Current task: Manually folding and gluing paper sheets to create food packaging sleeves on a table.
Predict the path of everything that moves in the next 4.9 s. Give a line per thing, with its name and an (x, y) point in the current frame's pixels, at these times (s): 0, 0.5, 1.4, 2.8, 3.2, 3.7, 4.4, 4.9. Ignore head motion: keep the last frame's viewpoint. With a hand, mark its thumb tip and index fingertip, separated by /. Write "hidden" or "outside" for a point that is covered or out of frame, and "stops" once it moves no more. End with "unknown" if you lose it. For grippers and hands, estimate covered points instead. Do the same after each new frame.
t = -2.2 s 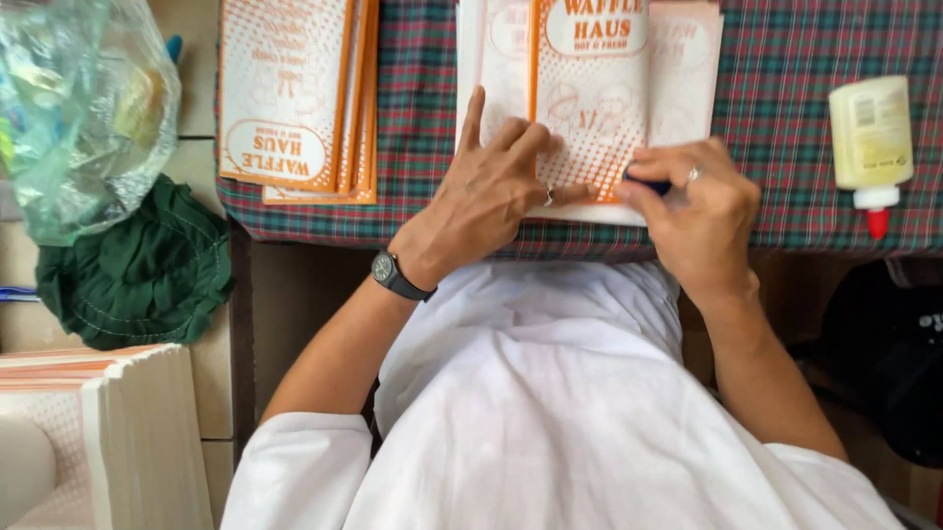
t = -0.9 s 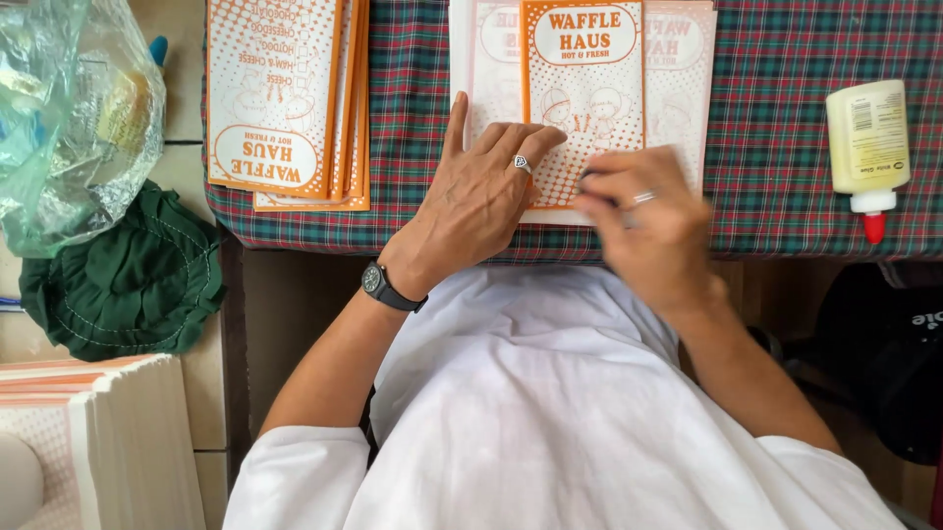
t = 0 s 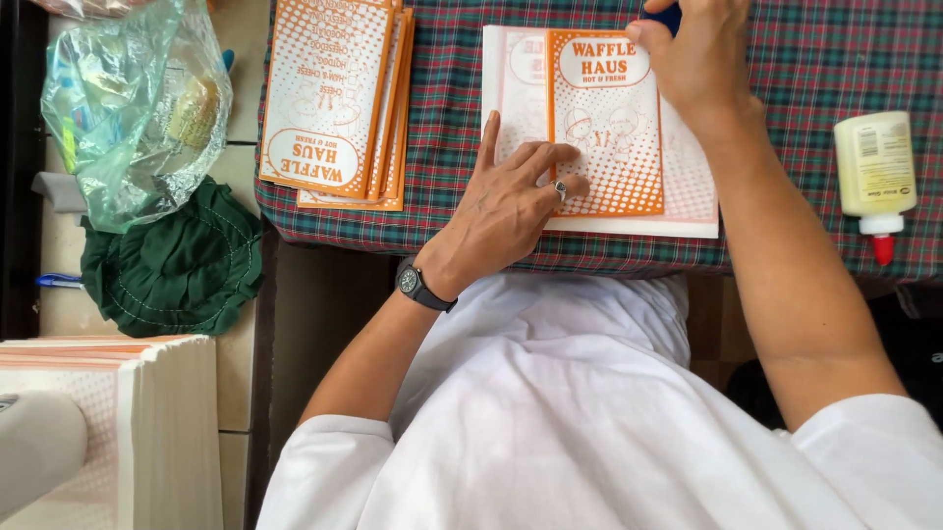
folded orange Waffle Haus paper sleeve: (606, 122) (603, 119) (354, 82) (345, 89) stops
small round blue-lidded jar: (662, 18) (782, 184) (793, 172) (798, 164) stops
left hand: (542, 189)/(572, 192) (532, 193)/(577, 187) outside/(257, 48) (511, 226)/(490, 157) (509, 225)/(490, 173) (509, 224)/(500, 202) stops
right hand: (632, 27)/(659, 16) (758, 174)/(773, 176) (764, 164)/(780, 150) (688, 230)/(724, 193) (688, 228)/(718, 209) (687, 228)/(715, 207) (689, 226)/(719, 204) (691, 223)/(713, 212)

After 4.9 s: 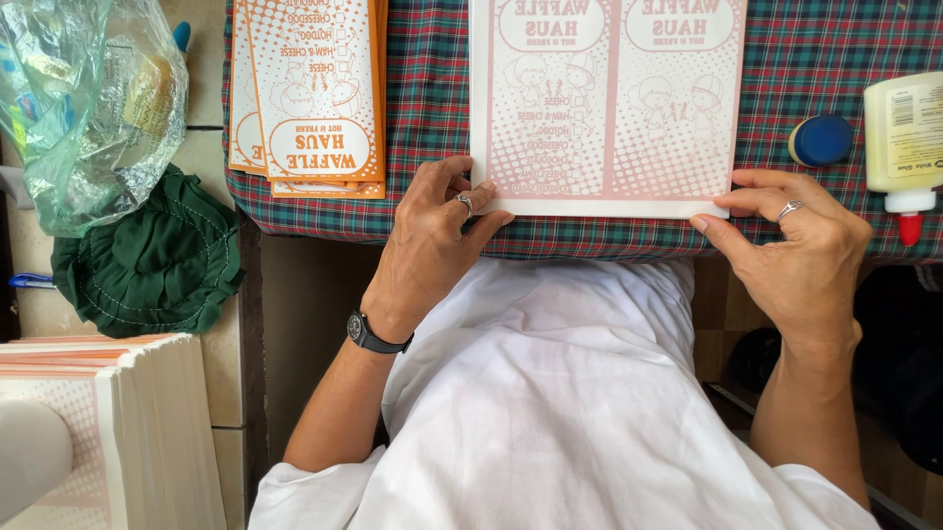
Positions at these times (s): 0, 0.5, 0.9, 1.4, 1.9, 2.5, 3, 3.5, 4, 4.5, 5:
left hand: (503, 215)/(490, 189) (502, 211)/(491, 189) (501, 210)/(489, 190) (501, 204)/(487, 191) (498, 202)/(483, 191) (502, 208)/(488, 187) (500, 196)/(481, 191) (494, 206)/(487, 187) (488, 183)/(480, 194) stops
right hand: (697, 208)/(722, 196) (696, 209)/(723, 201) (696, 210)/(724, 201) (699, 208)/(732, 199) (597, 196)/(606, 198) (595, 198)/(602, 201) (582, 207)/(600, 202) (591, 195)/(598, 201) (594, 186)/(604, 189) (594, 187)/(606, 181) (597, 187)/(608, 179)

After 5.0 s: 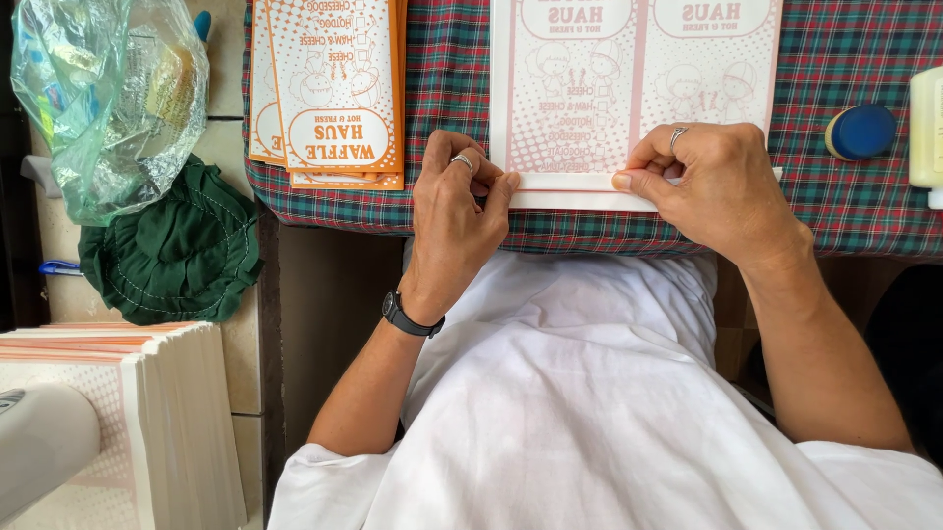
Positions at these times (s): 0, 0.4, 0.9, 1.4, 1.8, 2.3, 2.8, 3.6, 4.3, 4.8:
small round blue-lidded jar: (859, 132) (859, 132) (859, 132) (859, 132) (859, 132) (859, 132) (859, 132) (859, 132) (854, 136) (781, 192)
left hand: (510, 174)/(496, 187) (492, 172)/(528, 170) (531, 207)/(554, 183) (595, 262)/(594, 183) (589, 273)/(594, 180) (587, 275)/(609, 180) (581, 266)/(640, 181) (518, 195)/(666, 178) (530, 199)/(664, 173) (550, 203)/(654, 171)
right hand: (620, 180)/(633, 172) (618, 181)/(632, 174) (643, 185)/(675, 179) (652, 182)/(669, 173) (666, 184)/(683, 177) (680, 184)/(698, 177) (682, 184)/(703, 180) (717, 183)/(739, 172) (821, 149)/(864, 123) (744, 199)/(769, 173)

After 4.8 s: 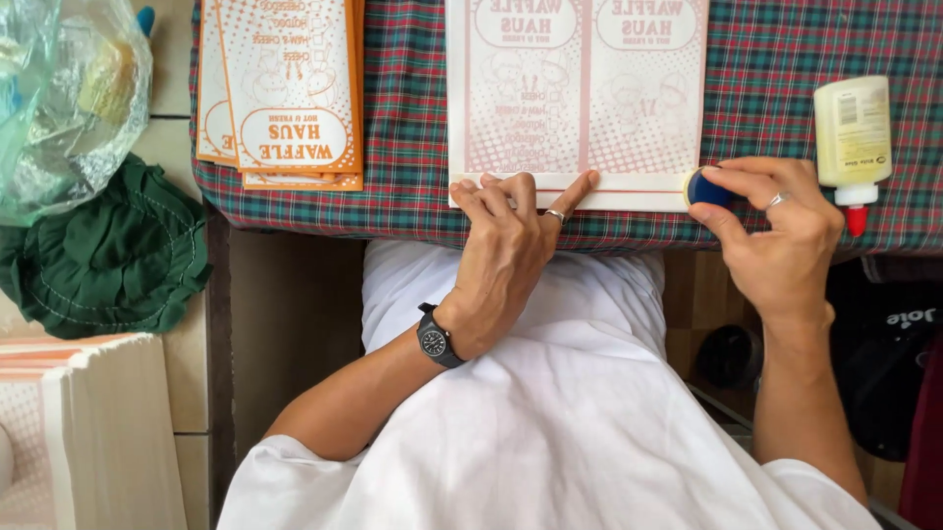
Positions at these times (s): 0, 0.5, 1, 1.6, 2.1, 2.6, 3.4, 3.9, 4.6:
small round blue-lidded jar: (712, 188) (607, 191) (508, 178) (550, 189) (507, 186) (407, 161) (392, 161) stops
pale printed Waffle Haus paper sheet: (585, 85) (575, 77) (560, 86) (572, 93) (570, 93) (577, 94) (592, 102) (558, 78) (577, 65)
left hand: (506, 200)/(601, 169) (521, 235)/(521, 189) (542, 250)/(518, 173) (550, 212)/(542, 188) (510, 205)/(499, 185) (446, 183)/(448, 189) (496, 211)/(506, 174) (541, 188)/(535, 197) (559, 186)/(572, 199)
right hand: (681, 195)/(700, 170) (583, 206)/(587, 182) (502, 198)/(529, 145) (568, 211)/(576, 193) (572, 201)/(569, 197) (572, 205)/(575, 191) (552, 185)/(554, 196) (627, 155)/(625, 155) (650, 187)/(660, 185)

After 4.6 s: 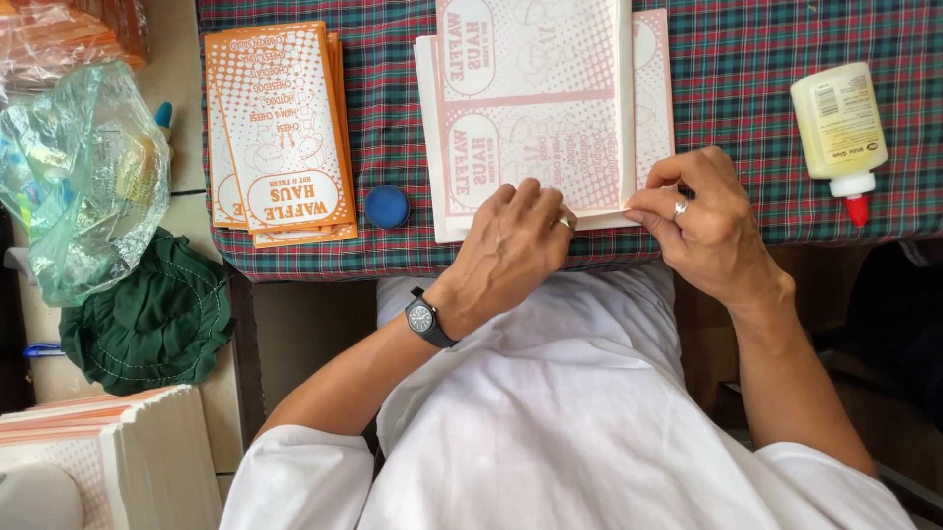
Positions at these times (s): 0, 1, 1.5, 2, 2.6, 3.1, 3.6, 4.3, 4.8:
left hand: (536, 211)/(551, 222) (601, 189)/(582, 195) (596, 187)/(580, 195) (599, 189)/(581, 196) (481, 199)/(472, 203) (466, 196)/(452, 210) (456, 201)/(438, 208) (396, 198)/(404, 199) (388, 203)/(369, 182)
right hand: (624, 202)/(633, 200) (632, 186)/(640, 190) (632, 190)/(640, 192) (650, 205)/(623, 215) (601, 232)/(584, 206) (582, 237)/(565, 209) (587, 229)/(564, 208) stops

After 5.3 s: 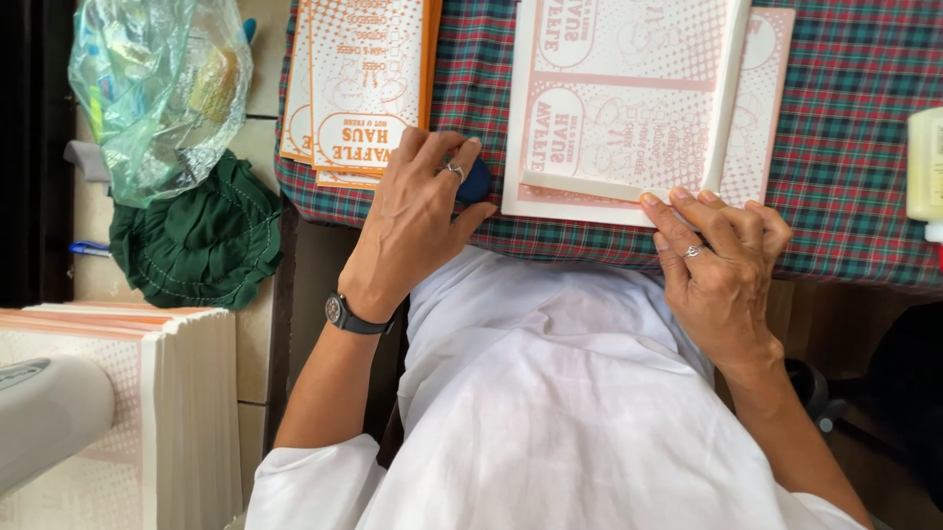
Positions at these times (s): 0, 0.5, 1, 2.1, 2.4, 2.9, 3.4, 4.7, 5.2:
small round blue-lidded jar: (471, 180) (617, 188) (604, 184) hidden hidden hidden hidden (819, 194) (740, 41)
pale printed Waffle Haus paper sheet: (628, 81) (627, 82) (626, 78) (630, 81) (626, 83) (624, 82) (624, 79) (610, 98) (605, 99)
left hand: (491, 201)/(472, 154) (612, 222)/(626, 190) (613, 216)/(618, 182) (544, 191)/(543, 166) (565, 201)/(567, 168) (637, 214)/(642, 174) (606, 210)/(631, 169) (618, 242)/(578, 209) (651, 243)/(655, 227)
right hand: (662, 227)/(646, 203) (661, 228)/(647, 202) (661, 229)/(646, 205) (665, 233)/(695, 188) (665, 234)/(696, 191) (666, 233)/(698, 190) (668, 242)/(696, 185) (779, 187)/(816, 190) (698, 51)/(732, 30)

